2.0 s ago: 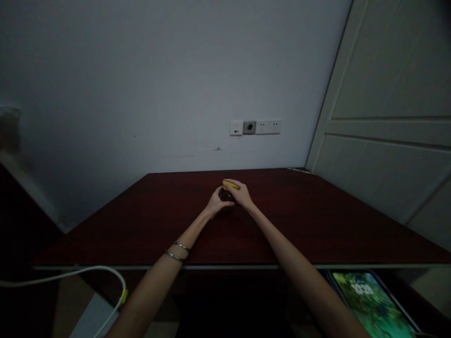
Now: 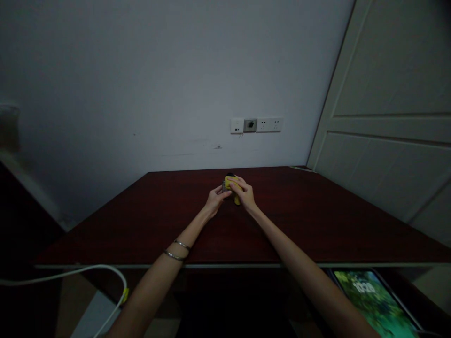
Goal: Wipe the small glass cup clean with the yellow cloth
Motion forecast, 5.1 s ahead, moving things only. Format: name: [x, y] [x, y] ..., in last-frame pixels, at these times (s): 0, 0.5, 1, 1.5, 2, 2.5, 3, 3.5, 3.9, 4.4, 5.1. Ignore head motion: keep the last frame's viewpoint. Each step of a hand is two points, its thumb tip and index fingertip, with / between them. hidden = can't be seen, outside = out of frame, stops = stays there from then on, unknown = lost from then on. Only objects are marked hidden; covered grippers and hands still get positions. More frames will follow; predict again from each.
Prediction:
right hand: [232, 184]/[228, 179] [235, 180]/[232, 177] [230, 185]/[229, 180] [230, 185]/[228, 181] [232, 183]/[230, 179] [231, 185]/[229, 180] [227, 195]/[230, 173] [229, 188]/[233, 173] [229, 187]/[231, 176] [235, 180]/[231, 176] [234, 182]/[232, 178]

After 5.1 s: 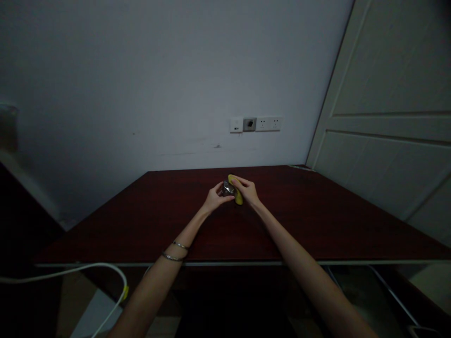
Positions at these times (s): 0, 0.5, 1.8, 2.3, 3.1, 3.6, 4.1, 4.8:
yellow cloth: [237, 191] [236, 186] [239, 187] [240, 187] [238, 189] [236, 186] [234, 184] [236, 180]

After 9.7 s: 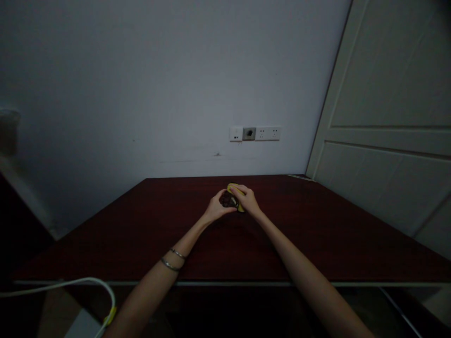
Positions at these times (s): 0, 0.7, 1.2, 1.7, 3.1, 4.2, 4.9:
left hand: [235, 209]/[229, 190] [235, 208]/[229, 191] [230, 197]/[227, 193] [227, 193]/[226, 197] [230, 205]/[221, 186] [235, 211]/[230, 189] [236, 210]/[228, 188]
right hand: [232, 190]/[228, 186] [236, 186]/[231, 184] [239, 186]/[237, 179] [233, 193]/[231, 184] [233, 193]/[236, 181] [236, 189]/[232, 184] [234, 193]/[230, 185]

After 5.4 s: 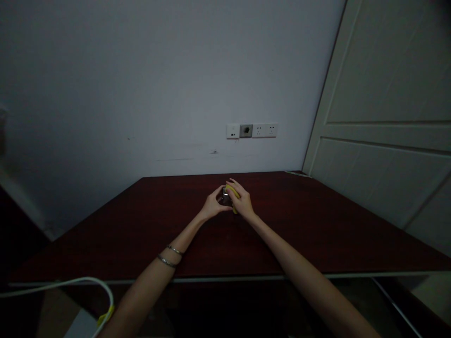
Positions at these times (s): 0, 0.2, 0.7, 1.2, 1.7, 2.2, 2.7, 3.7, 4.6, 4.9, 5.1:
left hand: [232, 209]/[226, 185] [231, 208]/[225, 185] [231, 209]/[228, 188] [232, 209]/[228, 187] [234, 208]/[230, 192] [235, 209]/[231, 191] [232, 203]/[229, 190] [232, 207]/[227, 189] [227, 194]/[229, 198] [227, 198]/[222, 184] [228, 205]/[222, 183]
right hand: [229, 191]/[226, 183] [226, 195]/[223, 185] [225, 196]/[221, 187] [227, 194]/[223, 185] [229, 191]/[225, 185] [233, 187]/[228, 183] [235, 185]/[229, 180] [227, 192]/[225, 187] [227, 205]/[228, 179] [228, 196]/[231, 180] [228, 194]/[229, 182]

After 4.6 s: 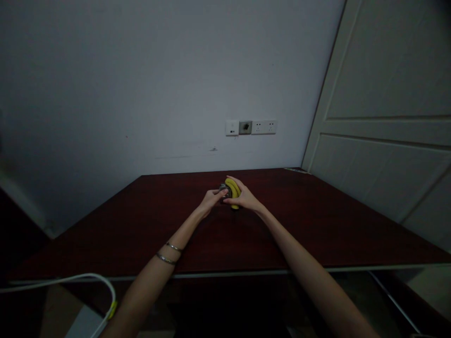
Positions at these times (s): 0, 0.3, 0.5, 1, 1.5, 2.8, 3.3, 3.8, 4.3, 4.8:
left hand: [227, 191]/[228, 194] [227, 195]/[221, 181] [228, 202]/[221, 180] [229, 203]/[225, 188] [231, 202]/[225, 188] [233, 205]/[227, 191] [233, 200]/[229, 189] [231, 199]/[228, 189] [232, 197]/[229, 192] [232, 202]/[228, 195]
right hand: [226, 202]/[228, 176] [228, 193]/[230, 177] [228, 191]/[228, 179] [227, 191]/[227, 180] [231, 187]/[225, 181] [226, 191]/[223, 186] [231, 187]/[225, 181] [233, 185]/[227, 179] [228, 191]/[225, 186] [227, 191]/[224, 186]

